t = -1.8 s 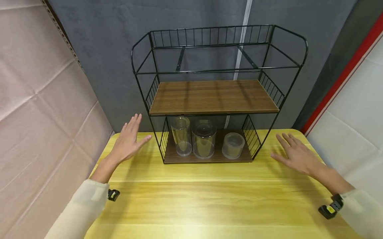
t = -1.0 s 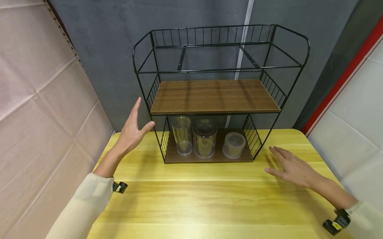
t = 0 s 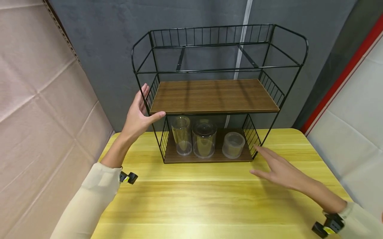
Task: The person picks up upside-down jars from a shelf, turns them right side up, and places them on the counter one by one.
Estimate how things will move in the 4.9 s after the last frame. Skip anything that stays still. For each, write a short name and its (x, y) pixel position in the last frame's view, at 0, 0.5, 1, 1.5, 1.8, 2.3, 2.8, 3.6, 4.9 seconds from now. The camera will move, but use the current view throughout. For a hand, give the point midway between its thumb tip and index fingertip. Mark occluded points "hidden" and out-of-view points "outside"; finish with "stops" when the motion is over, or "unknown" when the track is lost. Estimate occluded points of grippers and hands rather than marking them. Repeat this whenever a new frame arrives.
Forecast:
short frosted plastic jar: (233, 145) (233, 145) (233, 145) (232, 145) (232, 145) (232, 146) (232, 148) (222, 151) (211, 146)
left hand: (154, 96) (157, 95) (157, 95) (157, 95) (158, 95) (157, 96) (137, 95) (180, 143) (204, 148)
right hand: (254, 159) (243, 146) (236, 141) (233, 140) (233, 139) (233, 140) (233, 143) (226, 147) (224, 142)

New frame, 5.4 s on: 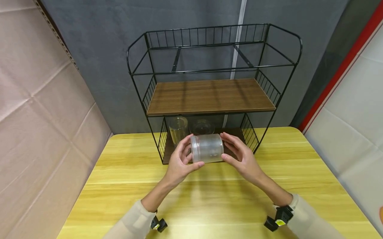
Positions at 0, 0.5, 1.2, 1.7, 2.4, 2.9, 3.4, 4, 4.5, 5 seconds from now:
short frosted plastic jar: (208, 148) (196, 150) (178, 155) (169, 164) (160, 170) (157, 172) stops
left hand: (198, 148) (187, 149) (174, 154) (168, 162) (161, 168) (157, 170) (156, 171) (163, 163) (182, 157) (195, 151)
right hand: (223, 145) (240, 138) (273, 118) (276, 107) (269, 97) stops

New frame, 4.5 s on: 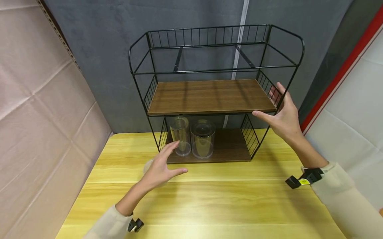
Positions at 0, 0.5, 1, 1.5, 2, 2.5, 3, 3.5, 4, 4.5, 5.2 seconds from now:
wide clear plastic jar: (203, 139) (203, 139) (203, 139) (207, 138) (208, 138) (209, 138) (210, 139) (214, 140) (214, 141) (214, 143) (217, 147)
left hand: (183, 157) (195, 151) (199, 149) (203, 151) (202, 145) (205, 138) (210, 138) (214, 138) (214, 132) (213, 133) (205, 136)

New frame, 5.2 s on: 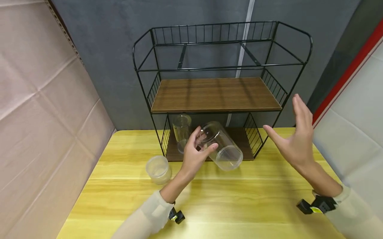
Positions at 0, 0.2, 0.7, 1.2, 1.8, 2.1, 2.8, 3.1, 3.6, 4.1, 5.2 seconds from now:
wide clear plastic jar: (220, 146) (221, 149) (219, 148) (219, 148) (230, 146) (240, 146) (260, 155) (268, 162) (272, 165) stops
left hand: (208, 135) (204, 137) (194, 139) (195, 142) (174, 139) (150, 123) (150, 99) (156, 94) (158, 95) stops
right hand: (280, 111) (273, 124) (242, 155) (241, 153) (255, 147) (261, 148) (269, 151) (273, 156) (276, 160) (276, 159) (252, 153)

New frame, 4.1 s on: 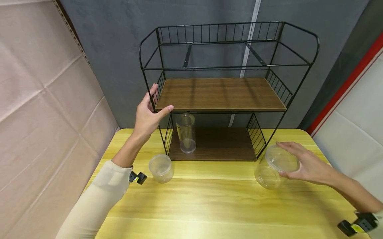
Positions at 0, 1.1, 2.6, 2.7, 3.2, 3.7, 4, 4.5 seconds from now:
right hand: (279, 160) (256, 154) (212, 136) (210, 135) (201, 129) (190, 124) (187, 122) (185, 122)

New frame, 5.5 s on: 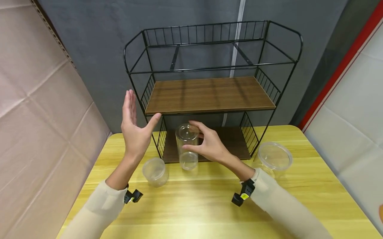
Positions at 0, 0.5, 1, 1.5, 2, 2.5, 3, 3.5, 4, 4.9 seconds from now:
tall narrow clear plastic jar: (188, 147) (197, 142) (207, 134) (209, 137) (200, 139) (195, 146) (194, 156) (194, 163) (196, 167) (197, 168)
left hand: (142, 104) (165, 129) (184, 144) (187, 143) (178, 139) (184, 140) (191, 148) (195, 155) (199, 160) (201, 161)
right hand: (185, 135) (207, 129) (233, 120) (234, 125) (229, 135) (238, 137) (268, 117) (277, 102) (272, 97) (269, 96)

